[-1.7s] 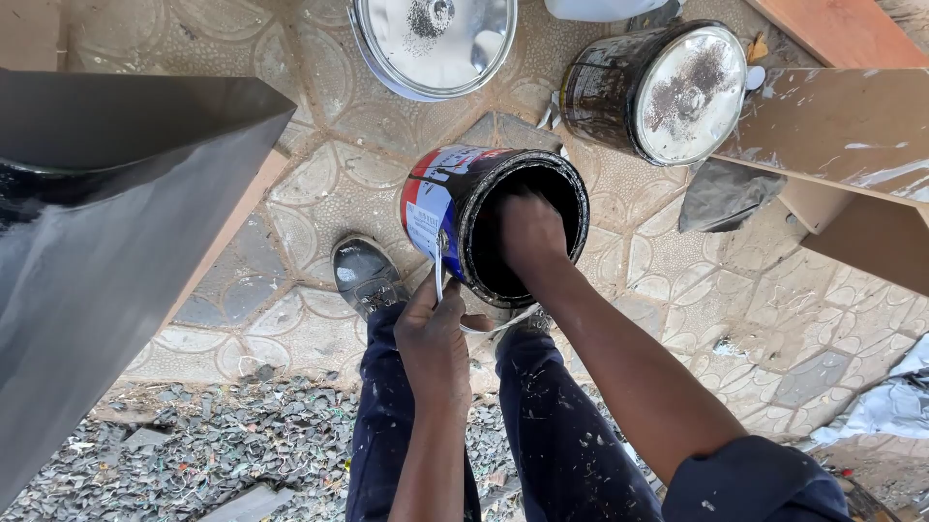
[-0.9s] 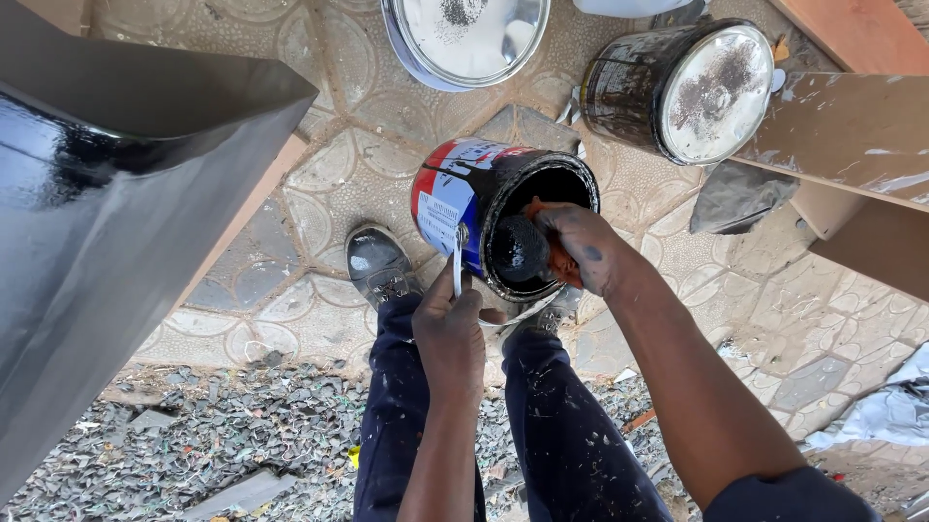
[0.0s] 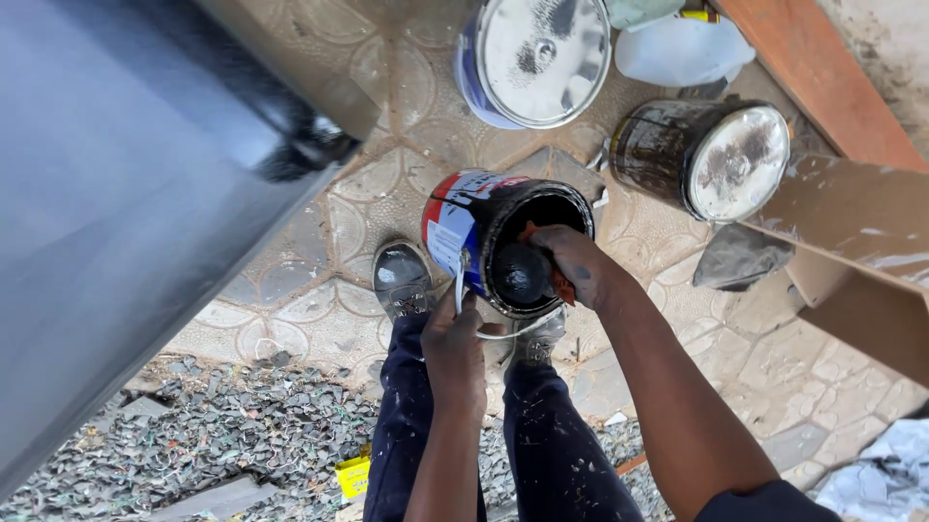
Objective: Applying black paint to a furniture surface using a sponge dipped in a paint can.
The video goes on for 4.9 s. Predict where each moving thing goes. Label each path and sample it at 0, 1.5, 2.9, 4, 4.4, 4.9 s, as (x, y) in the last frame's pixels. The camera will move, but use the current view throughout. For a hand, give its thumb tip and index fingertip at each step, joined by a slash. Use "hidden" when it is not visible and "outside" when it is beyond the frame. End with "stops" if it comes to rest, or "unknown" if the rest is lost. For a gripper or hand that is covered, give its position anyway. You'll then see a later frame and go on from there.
black sponge with orange cloth: (528, 271) (879, 267) outside hidden (203, 208) hidden
red and blue paint can with black drips: (507, 239) (390, 250) stops
left hand: (477, 315)/(458, 268) (594, 459)/(637, 445) outside unknown
right hand: (529, 240)/(522, 245) outside/(782, 195) outside unknown

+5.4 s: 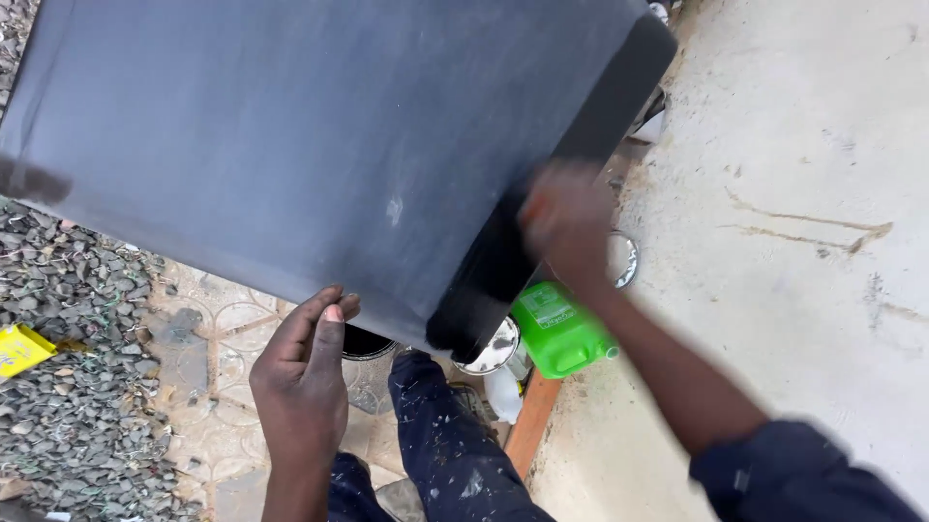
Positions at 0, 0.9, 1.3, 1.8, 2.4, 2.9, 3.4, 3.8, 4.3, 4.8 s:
black sponge with orange cloth: (528, 206) (447, 396) (371, 351) (422, 351) (423, 298) (399, 354) (422, 423) (415, 442) (444, 491) (445, 511)
red and blue paint can with black drips: (366, 344) (366, 344) (366, 344) (366, 344) (366, 344) (366, 344) (410, 383) (411, 399) (421, 403) (421, 403)
left hand: (333, 316)/(335, 291) (241, 437)/(260, 409) (189, 494)/(207, 465) (258, 453)/(273, 437) (307, 430)/(317, 419) (321, 329)/(304, 315) (402, 394)/(381, 375) (414, 417)/(390, 393) (444, 459)/(446, 442) (450, 470)/(443, 444)
right hand: (545, 211)/(530, 215) (441, 402)/(454, 399) (371, 361)/(366, 361) (431, 354)/(435, 348) (428, 293)/(438, 299) (404, 352)/(408, 352) (426, 420)/(426, 413) (419, 440)/(421, 435) (453, 494)/(458, 484) (451, 512)/(455, 503)

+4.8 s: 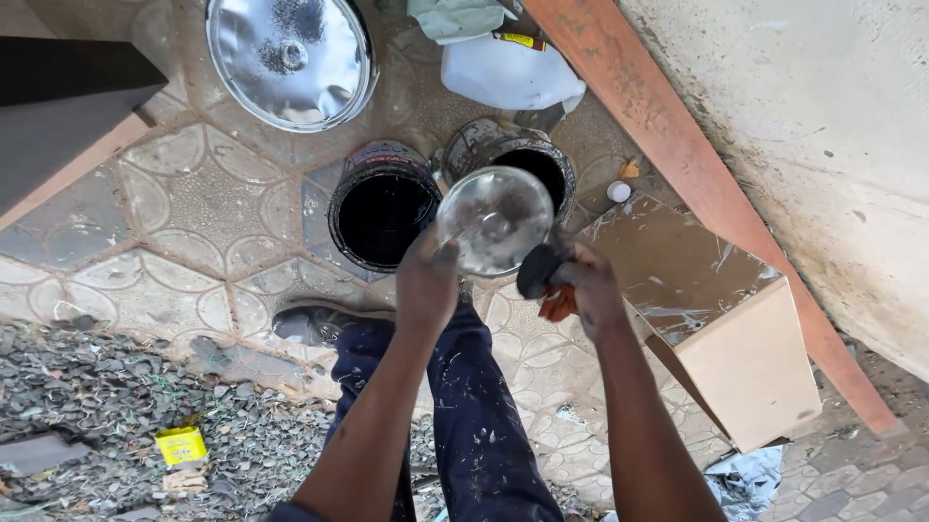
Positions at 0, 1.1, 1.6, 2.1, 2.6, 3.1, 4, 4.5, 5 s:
black sponge with orange cloth: (544, 280) (485, 329) (565, 321) (489, 318) (446, 322) (522, 327) (435, 312) (412, 308) (434, 335)
red and blue paint can with black drips: (383, 207) (417, 263) (508, 283) stops
blue and white paint can: (292, 55) (292, 55) (292, 55) (292, 55) (292, 55) (292, 55) (292, 55) (292, 55) (318, 73)
metal lid with brown specks: (495, 220) (424, 288) (522, 293) (530, 297) stops
silver lid with black smudges: (290, 52) (290, 52) (290, 52) (290, 52) (305, 62) (507, 214) (495, 220) stops
left hand: (454, 244)/(438, 222) (383, 321)/(372, 285) (508, 325)/(482, 293) (301, 153)/(309, 148) (292, 134)/(297, 137) (467, 241)/(465, 246) (319, 163)/(300, 127) (291, 145)/(256, 122) (286, 136)/(262, 111)
right hand: (553, 274)/(551, 260) (494, 326)/(487, 280) (570, 321)/(564, 296) (493, 325)/(493, 280) (453, 324)/(463, 315) (526, 331)/(537, 321) (452, 306)/(445, 296) (429, 292)/(421, 283) (445, 330)/(447, 311)

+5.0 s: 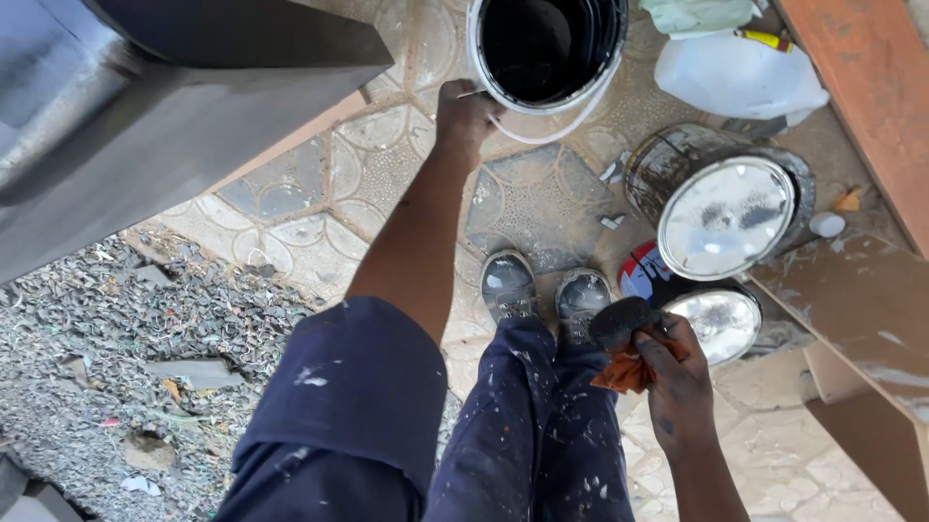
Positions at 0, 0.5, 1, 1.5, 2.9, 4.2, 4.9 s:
black sponge with orange cloth: (626, 341) (588, 386) (536, 492) (404, 202) (428, 204) (502, 243) (516, 228)
blue and white paint can: (546, 48) (529, 164) (506, 236) stops
left hand: (498, 112)/(477, 85) (498, 241)/(495, 200) (423, 308)/(407, 279) (346, 267)/(340, 239) (336, 220)/(368, 221) (405, 254)/(431, 267) (398, 271)/(422, 282)
right hand: (643, 338)/(642, 317) (611, 389)/(613, 368) (556, 492)/(555, 479) (417, 192)/(411, 194) (441, 196)/(441, 191) (492, 245)/(498, 252) (509, 231)/(513, 225)

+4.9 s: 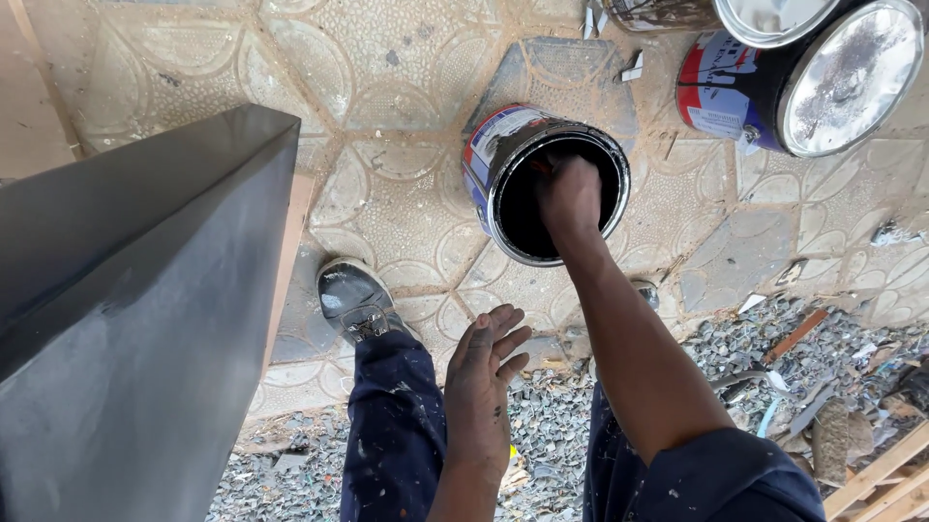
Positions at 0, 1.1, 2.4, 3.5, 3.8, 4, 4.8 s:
black sponge with orange cloth: (546, 168) (538, 211) (557, 214) (544, 196) (544, 170) (542, 172) (542, 221)
left hand: (481, 321)/(511, 307) (472, 329)/(504, 313) (482, 333)/(515, 323) (483, 334)/(516, 325) (483, 332)/(516, 323) (482, 331)/(516, 322) (482, 322)/(517, 313)
right hand: (543, 178)/(540, 169) (546, 200)/(538, 197) (561, 199)/(552, 189) (541, 195)/(551, 201) (546, 181)/(544, 178) (542, 182)/(542, 182) (548, 210)/(550, 206)

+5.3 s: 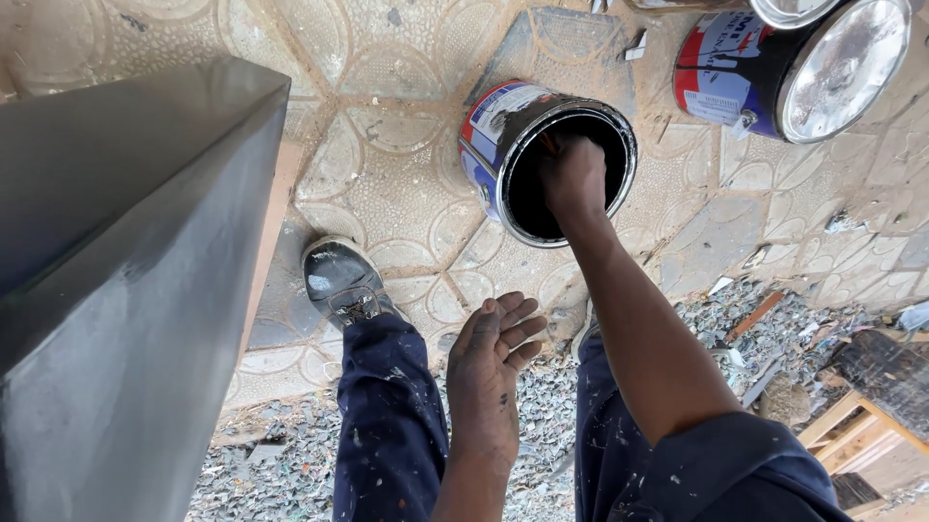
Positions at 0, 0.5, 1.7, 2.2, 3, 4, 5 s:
black sponge with orange cloth: (550, 149) (560, 169) (610, 281) outside outside outside outside
left hand: (489, 304)/(522, 295) (490, 300)/(523, 292) (444, 366)/(489, 371) outside outside outside outside
right hand: (552, 166)/(555, 167) (567, 158)/(588, 155) (605, 265)/(613, 257) outside/(571, 497) outside/(315, 503) outside outside

